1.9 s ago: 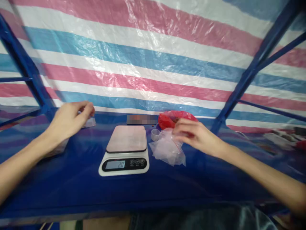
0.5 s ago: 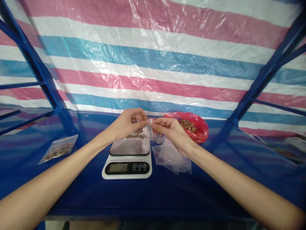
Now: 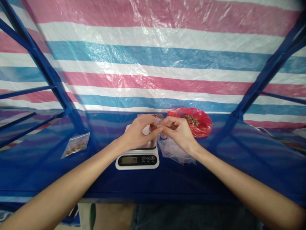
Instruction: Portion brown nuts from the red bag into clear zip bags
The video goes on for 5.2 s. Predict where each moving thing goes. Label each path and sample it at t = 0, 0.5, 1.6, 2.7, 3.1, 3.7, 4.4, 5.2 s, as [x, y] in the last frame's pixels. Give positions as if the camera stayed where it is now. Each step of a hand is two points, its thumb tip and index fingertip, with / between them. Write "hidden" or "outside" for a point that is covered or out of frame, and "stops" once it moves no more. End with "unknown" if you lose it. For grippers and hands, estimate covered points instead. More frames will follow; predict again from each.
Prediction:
small clear zip bag of nuts: [152, 130] [159, 131] [157, 133] [158, 131] [158, 130] [157, 131] [159, 128] [161, 130]
left hand: [162, 129]/[156, 133] [162, 136]/[155, 137] [156, 131]/[157, 135] [160, 127]/[160, 130] [163, 131]/[160, 131] [161, 129]/[159, 131] [159, 125]/[158, 130] [156, 132]/[153, 136]
right hand: [157, 128]/[160, 130] [161, 131]/[159, 135] [157, 130]/[161, 131] [159, 128]/[162, 131] [164, 123]/[162, 130] [159, 123]/[162, 133] [160, 125]/[161, 126] [163, 132]/[162, 122]

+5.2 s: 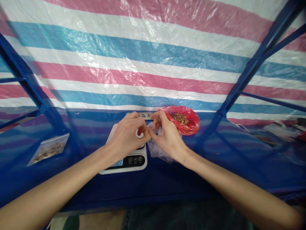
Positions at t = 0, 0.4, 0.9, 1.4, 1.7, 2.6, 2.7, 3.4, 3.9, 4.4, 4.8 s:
small clear zip bag of nuts: [150, 130] [150, 127] [148, 121] [184, 105] [182, 102] [179, 97] [177, 111] [165, 138] hidden hidden hidden
small clear zip bag of nuts: [49, 149] [49, 149] [49, 149] [49, 149] [49, 149] [49, 149] [49, 149] [81, 133] [114, 115] [142, 115] [143, 127]
left hand: [144, 131]/[141, 136] [143, 125]/[142, 129] [139, 115]/[140, 121] [135, 117]/[139, 118] [125, 112]/[129, 113] [125, 112]/[128, 114] [122, 110]/[126, 113] [68, 154]/[73, 137] [114, 100]/[127, 103] [134, 104]/[138, 101] [150, 118]/[145, 129]
right hand: [152, 132]/[151, 121] [154, 124]/[157, 117] [154, 115]/[153, 119] [181, 95]/[185, 96] [176, 103]/[177, 98] [184, 91]/[179, 91] [185, 112]/[171, 103] [169, 159]/[161, 134] [139, 116]/[133, 120] [148, 116]/[148, 118] [143, 123]/[144, 129]

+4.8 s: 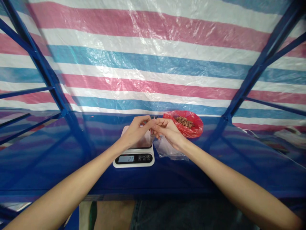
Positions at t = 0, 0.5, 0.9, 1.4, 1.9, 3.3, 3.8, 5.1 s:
small clear zip bag of nuts: [152, 128] [154, 130] [154, 129] [155, 127] [153, 120] [183, 111] [183, 112] [187, 112]
left hand: [158, 120]/[153, 130] [156, 123]/[154, 130] [153, 123]/[151, 128] [149, 126]/[148, 129] [146, 116]/[146, 120] [145, 115]/[144, 122] [145, 113]/[144, 121] [144, 112]/[144, 119]
right hand: [152, 125]/[152, 130] [153, 123]/[154, 131] [153, 124]/[156, 130] [156, 128]/[155, 123] [162, 115]/[162, 108] [185, 106]/[186, 111] [182, 110]/[182, 111] [188, 104]/[185, 108]

